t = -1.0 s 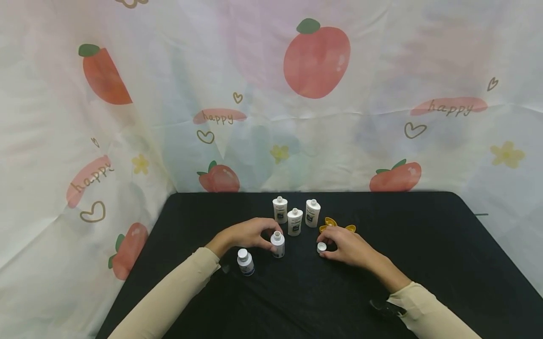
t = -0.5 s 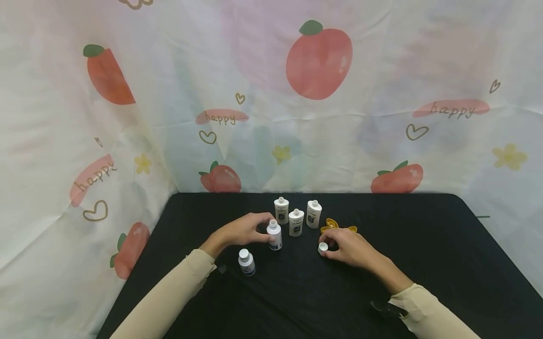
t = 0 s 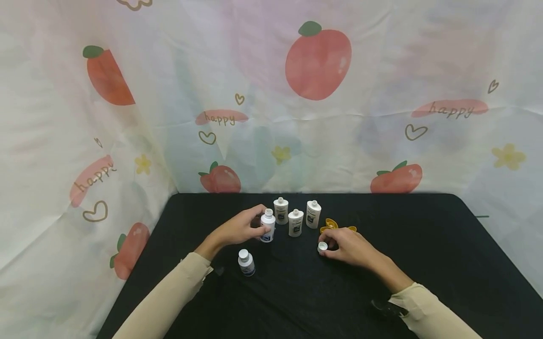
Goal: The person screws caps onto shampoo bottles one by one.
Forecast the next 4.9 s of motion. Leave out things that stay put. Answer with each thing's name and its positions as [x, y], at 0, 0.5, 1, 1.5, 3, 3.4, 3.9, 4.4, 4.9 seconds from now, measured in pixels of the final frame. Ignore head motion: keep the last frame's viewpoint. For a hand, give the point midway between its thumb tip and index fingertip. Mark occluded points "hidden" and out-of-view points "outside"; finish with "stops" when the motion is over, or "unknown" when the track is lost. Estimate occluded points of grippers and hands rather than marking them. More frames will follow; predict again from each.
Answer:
round white bottle: [267, 227] [264, 220] [267, 216] [274, 218] [287, 217] [291, 217] stops
white screw cap: [322, 248] [320, 242] [316, 232] [312, 224] [308, 203] [307, 199] [301, 197] [299, 199] [297, 199]
left hand: [281, 223] [277, 219] [279, 215] [285, 218] [299, 216] [302, 216] [305, 216] stops
right hand: [330, 248] [326, 242] [321, 233] [320, 225] [316, 204] [316, 200] [312, 199] [307, 199] [305, 199]

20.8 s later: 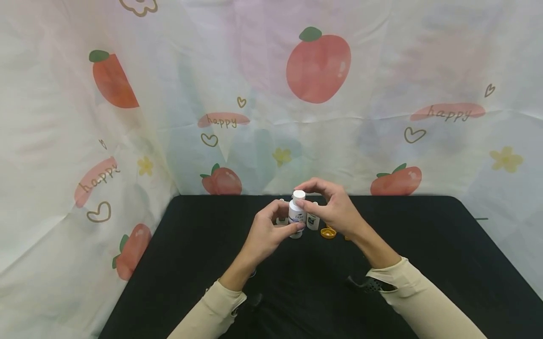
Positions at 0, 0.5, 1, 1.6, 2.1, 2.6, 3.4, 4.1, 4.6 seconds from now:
round white bottle: [297, 214] [294, 215] [291, 219] [284, 226] [280, 232] [276, 236] [272, 249] [269, 257] [267, 260]
white screw cap: [299, 196] [295, 198] [292, 202] [285, 210] [281, 217] [276, 222] [271, 236] [268, 246] [266, 250]
left hand: [309, 217] [306, 217] [303, 220] [296, 227] [291, 233] [288, 232] [283, 244] [279, 253] [278, 257]
right hand: [307, 197] [305, 200] [301, 205] [294, 212] [291, 219] [285, 225] [279, 236] [277, 246] [275, 250]

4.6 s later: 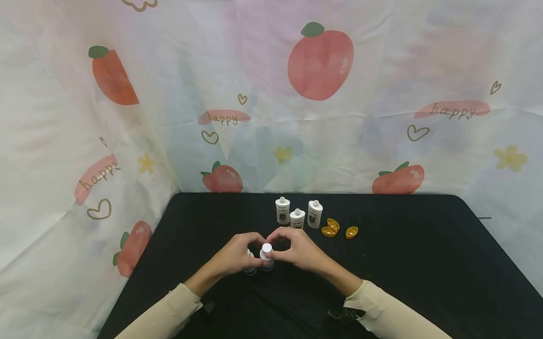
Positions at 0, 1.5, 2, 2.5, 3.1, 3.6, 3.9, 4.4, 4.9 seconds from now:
left hand: [279, 255] [282, 257] [283, 238] [287, 220] [300, 209] [307, 209] [310, 211] [308, 215] [307, 221]
right hand: [275, 248] [278, 251] [295, 244] [321, 233] [336, 225] [339, 226] stops

